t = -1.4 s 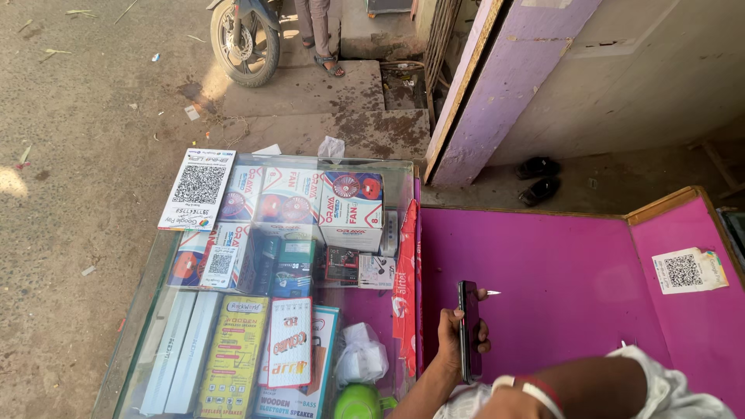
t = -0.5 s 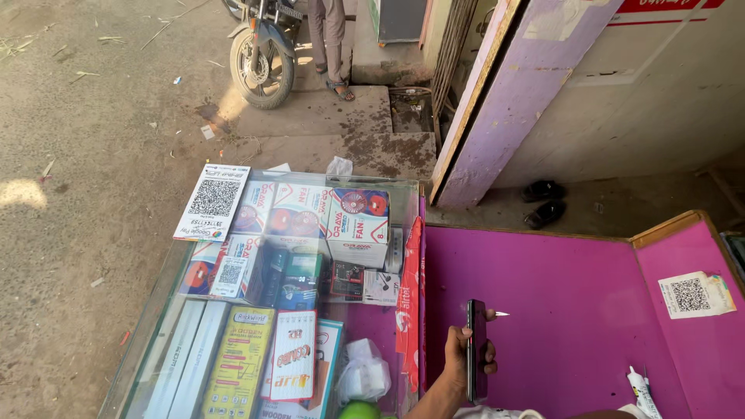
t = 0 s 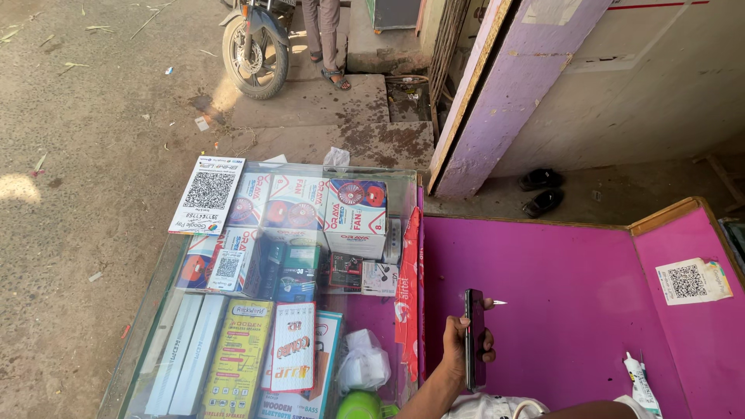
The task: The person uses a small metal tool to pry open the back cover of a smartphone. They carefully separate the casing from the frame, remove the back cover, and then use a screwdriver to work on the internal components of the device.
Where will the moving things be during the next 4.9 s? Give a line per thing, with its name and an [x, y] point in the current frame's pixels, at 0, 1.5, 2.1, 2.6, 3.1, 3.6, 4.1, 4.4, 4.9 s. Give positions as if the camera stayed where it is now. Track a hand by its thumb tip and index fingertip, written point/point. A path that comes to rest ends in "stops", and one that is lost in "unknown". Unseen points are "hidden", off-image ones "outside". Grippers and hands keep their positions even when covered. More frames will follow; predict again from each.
black smartphone: [475, 339] [472, 336] [482, 349] [472, 351] [484, 321] [466, 343] stops
left hand: [466, 318]/[492, 305] [462, 323]/[488, 311] [464, 323]/[495, 321] [464, 329]/[480, 327] [473, 319]/[483, 320] [458, 324]/[472, 324] [461, 326]/[480, 314] [460, 325]/[479, 317] [460, 325]/[476, 323]
right hand: outside/[422, 404] [602, 415]/[483, 398] [549, 381]/[476, 342] [520, 329]/[482, 301] [499, 309]/[470, 294] [501, 324]/[479, 304] [505, 319]/[486, 305] stops

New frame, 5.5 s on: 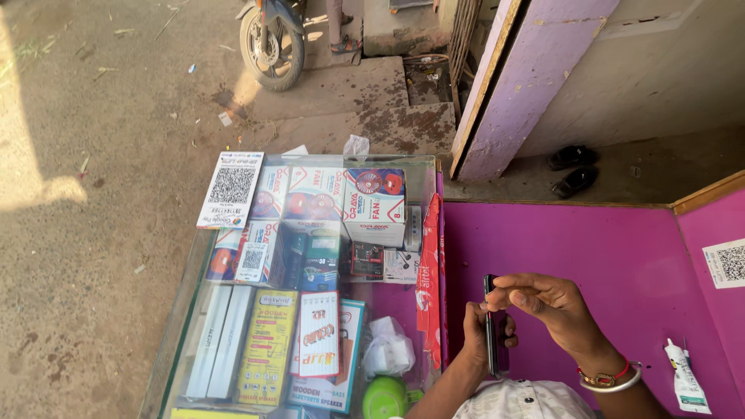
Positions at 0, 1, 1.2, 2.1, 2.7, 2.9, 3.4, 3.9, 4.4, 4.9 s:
left hand: [482, 300]/[502, 311] [480, 302]/[512, 319] [484, 313]/[503, 314] [488, 312]/[505, 311] [487, 311]/[502, 310] [483, 313]/[500, 312] [481, 312]/[499, 312] [478, 310]/[498, 312] [479, 312]/[498, 313] [492, 301]/[510, 299]
right hand: [518, 295]/[500, 285] [503, 319]/[517, 343] [458, 338]/[483, 354] [450, 328]/[470, 347] [452, 326]/[467, 347] [453, 325]/[469, 346] [453, 326]/[465, 344] [450, 325]/[465, 345] [450, 325]/[466, 347] outside/[678, 112]

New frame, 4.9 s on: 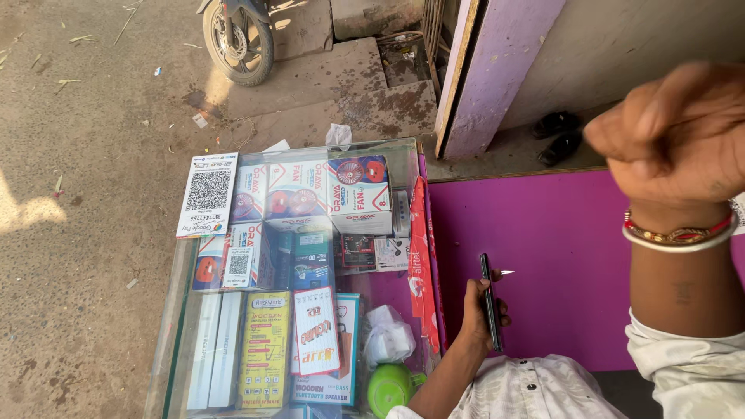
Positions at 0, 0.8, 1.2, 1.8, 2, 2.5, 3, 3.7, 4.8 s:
left hand: [485, 281]/[502, 276] [483, 281]/[497, 295] [474, 279]/[495, 298] [481, 282]/[496, 297] [481, 280]/[495, 296] [482, 280]/[496, 297] [468, 277]/[493, 299] [469, 273]/[491, 296] [475, 269]/[490, 274]
right hand: outside/[641, 74] [490, 257]/[483, 274] [485, 263]/[477, 280] [484, 261]/[479, 278] [486, 261]/[479, 279] [490, 261]/[484, 279] [486, 258]/[481, 277] [485, 253]/[480, 270] [488, 236]/[463, 227]

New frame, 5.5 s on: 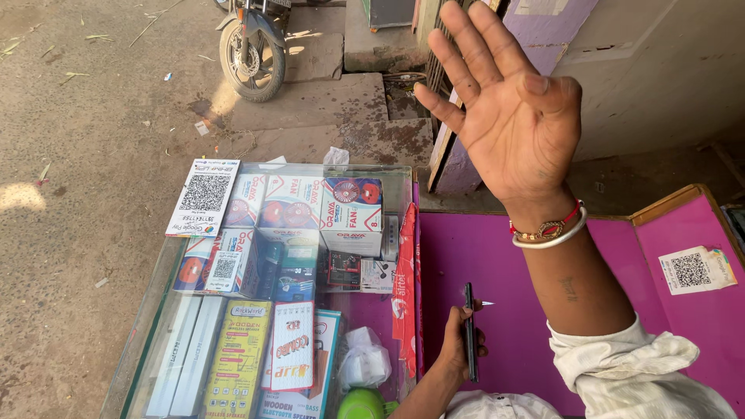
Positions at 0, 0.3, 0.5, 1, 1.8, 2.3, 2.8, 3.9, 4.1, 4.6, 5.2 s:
right hand: [531, 74]/[479, 12] [512, 123]/[477, 131] [501, 155]/[475, 159] [491, 233]/[472, 237] [496, 256]/[479, 260] [500, 260]/[482, 263] [497, 261]/[480, 265] [495, 263]/[478, 266] [494, 264]/[478, 267] [501, 266]/[485, 268] [501, 267]/[484, 270]

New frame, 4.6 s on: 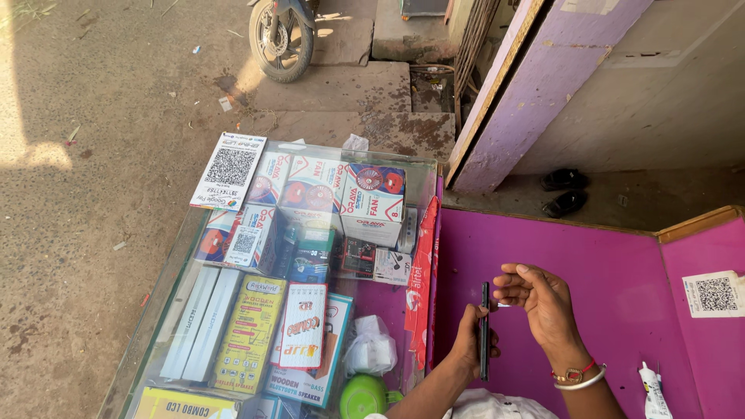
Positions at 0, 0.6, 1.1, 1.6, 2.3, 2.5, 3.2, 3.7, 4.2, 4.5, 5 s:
black smartphone: [485, 331] [479, 324] [478, 323] [477, 323] [460, 311] [460, 307] [459, 307] [466, 306] [466, 305] [471, 308] [493, 331]
left hand: [483, 307]/[498, 310] [478, 301]/[492, 302] [478, 300]/[492, 301] [475, 301]/[491, 301] [462, 297]/[450, 272] [466, 294]/[453, 275] [468, 297]/[444, 270] [471, 298]/[451, 267] [476, 294]/[448, 265] [488, 303]/[460, 267] [505, 325]/[490, 284]
right hand: [523, 269]/[505, 270] [522, 270]/[504, 272] [521, 272]/[503, 273] [517, 275]/[501, 275] [483, 348]/[477, 323] [483, 350]/[478, 319] [479, 352]/[478, 321] [482, 348]/[484, 314] [481, 349]/[488, 318] [485, 344]/[489, 319] [510, 317]/[524, 291]

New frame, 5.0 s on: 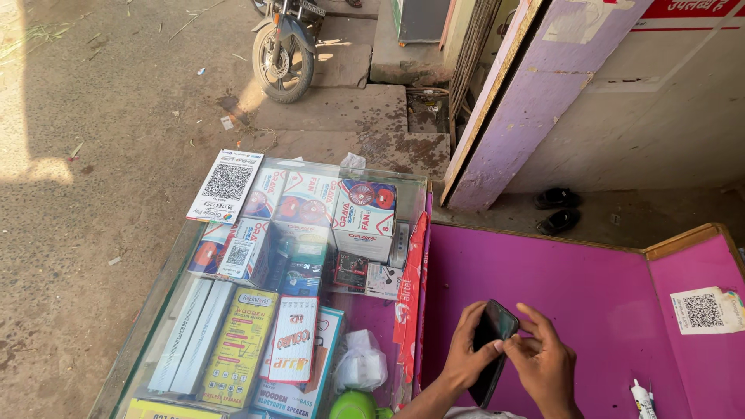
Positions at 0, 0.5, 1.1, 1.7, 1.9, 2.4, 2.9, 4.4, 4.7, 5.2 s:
black smartphone: [491, 351] [495, 345] [501, 371] [503, 413] [485, 407] outside outside outside outside outside
left hand: [503, 345]/[488, 303] [511, 367]/[490, 305] [515, 414]/[500, 338] outside/[508, 354] [480, 392]/[472, 335] outside/[485, 326] outside/[446, 366] outside outside/[437, 415] outside/[429, 395]
right hand: [509, 337]/[522, 310] [525, 343]/[525, 322] [538, 365]/[526, 337] [521, 351]/[516, 341] [533, 356]/[526, 342] [566, 369]/[566, 356] outside/[571, 416] outside outside/[537, 405] outside/[522, 408]

